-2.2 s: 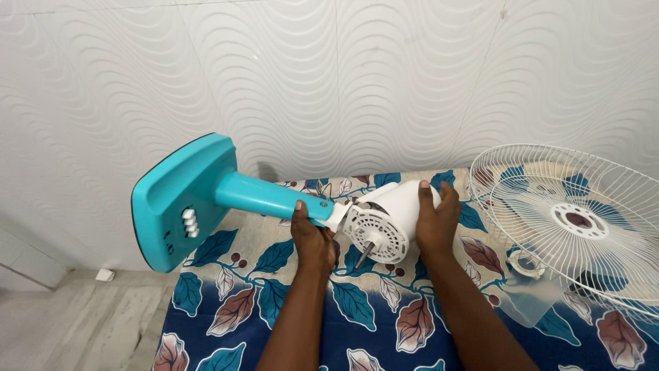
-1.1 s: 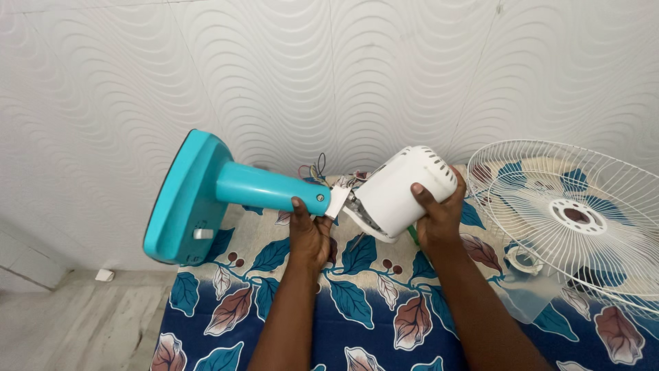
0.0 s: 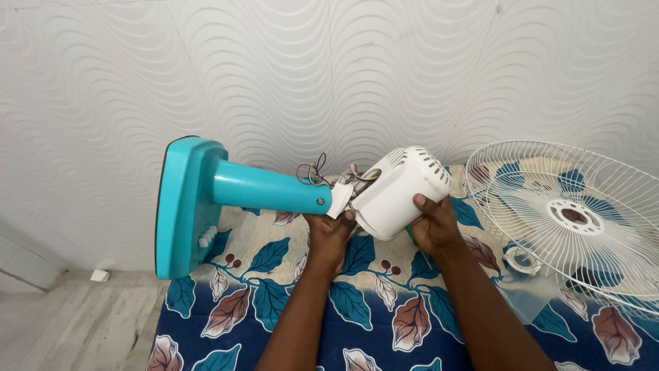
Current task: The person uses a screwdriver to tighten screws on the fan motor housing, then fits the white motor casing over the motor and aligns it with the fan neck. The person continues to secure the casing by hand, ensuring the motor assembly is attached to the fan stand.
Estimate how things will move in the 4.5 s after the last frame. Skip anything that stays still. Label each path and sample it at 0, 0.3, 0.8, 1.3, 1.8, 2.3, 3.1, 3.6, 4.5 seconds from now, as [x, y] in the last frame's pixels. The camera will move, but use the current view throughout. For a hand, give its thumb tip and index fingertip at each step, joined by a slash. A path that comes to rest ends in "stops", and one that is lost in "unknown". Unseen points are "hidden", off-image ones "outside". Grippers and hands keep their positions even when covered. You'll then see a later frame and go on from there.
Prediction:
teal table fan stand with motor: [259, 189] [261, 187] [260, 186] [263, 176] [264, 166] [262, 168] [257, 181] [259, 184] [261, 187]
left hand: [355, 211]/[318, 188] [355, 213]/[321, 188] [355, 213]/[322, 187] [358, 212]/[347, 195] [369, 218]/[340, 193] [372, 214]/[342, 190] [360, 213]/[354, 204] [359, 213]/[356, 208] [359, 213]/[359, 215]
right hand: [416, 196]/[414, 170] [411, 201]/[410, 173] [408, 207]/[411, 174] [406, 194]/[408, 173] [410, 191]/[433, 162] [419, 185]/[418, 169] [421, 192]/[413, 169] [424, 189]/[415, 168] [411, 192]/[425, 163]

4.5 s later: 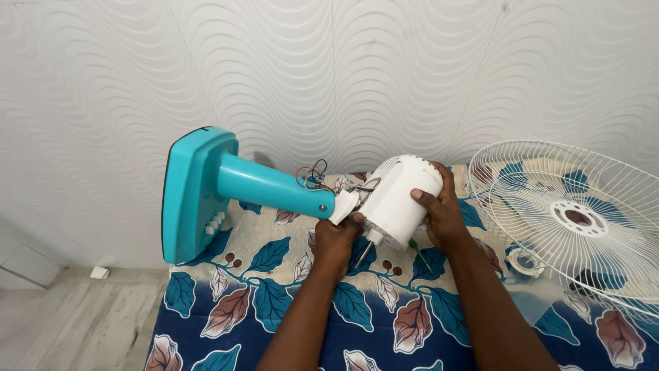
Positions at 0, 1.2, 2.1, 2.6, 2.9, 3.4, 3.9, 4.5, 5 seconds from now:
teal table fan stand with motor: [263, 185] [267, 164] [278, 160] stops
left hand: [361, 213]/[360, 215] [353, 207]/[358, 201] [374, 219]/[361, 201] [391, 216]/[361, 195] [390, 217]/[360, 195] [376, 223]/[364, 199] [378, 224]/[362, 196] [378, 222]/[364, 198] [382, 226]/[369, 194]
right hand: [414, 192]/[428, 163] [425, 178]/[424, 170] [417, 179]/[428, 168] [409, 183]/[425, 174] [408, 186]/[422, 174] [418, 177]/[428, 172] stops

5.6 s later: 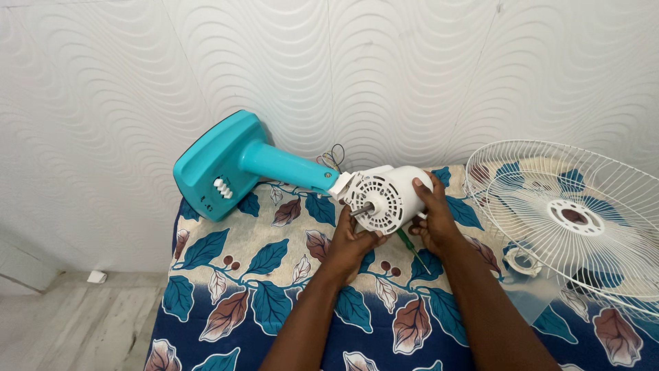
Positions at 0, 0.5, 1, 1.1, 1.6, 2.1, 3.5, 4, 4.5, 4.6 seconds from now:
teal table fan stand with motor: [275, 163] [275, 163] [274, 163] [274, 163] [273, 167] [270, 167] [267, 179] [271, 172] [264, 179] [264, 178]
left hand: [380, 235]/[362, 196] [380, 235]/[358, 196] [356, 211]/[365, 202] [356, 209]/[364, 203] [356, 211]/[367, 206] [351, 209]/[354, 204] [366, 209]/[366, 202] [288, 198]/[304, 185] [303, 205]/[295, 185] [298, 203]/[298, 184]
right hand: [419, 180]/[424, 173] [417, 181]/[422, 173] [423, 179]/[419, 175] [425, 180]/[421, 178] [428, 176]/[406, 178] [425, 180]/[411, 179] [421, 181]/[402, 175] [423, 178]/[400, 187] [426, 177]/[401, 194] [424, 179]/[399, 197]

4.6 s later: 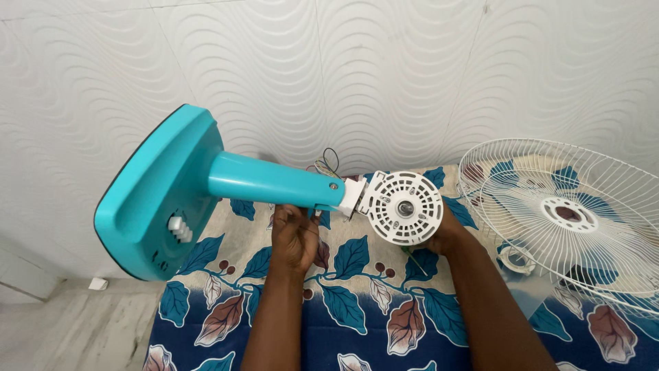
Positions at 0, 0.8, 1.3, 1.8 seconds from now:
teal table fan stand with motor: [257, 180] [276, 181] [265, 188] [265, 193]
left hand: [293, 205]/[292, 186] [312, 203]/[301, 186] [310, 203]/[297, 192] [296, 213]/[304, 190]

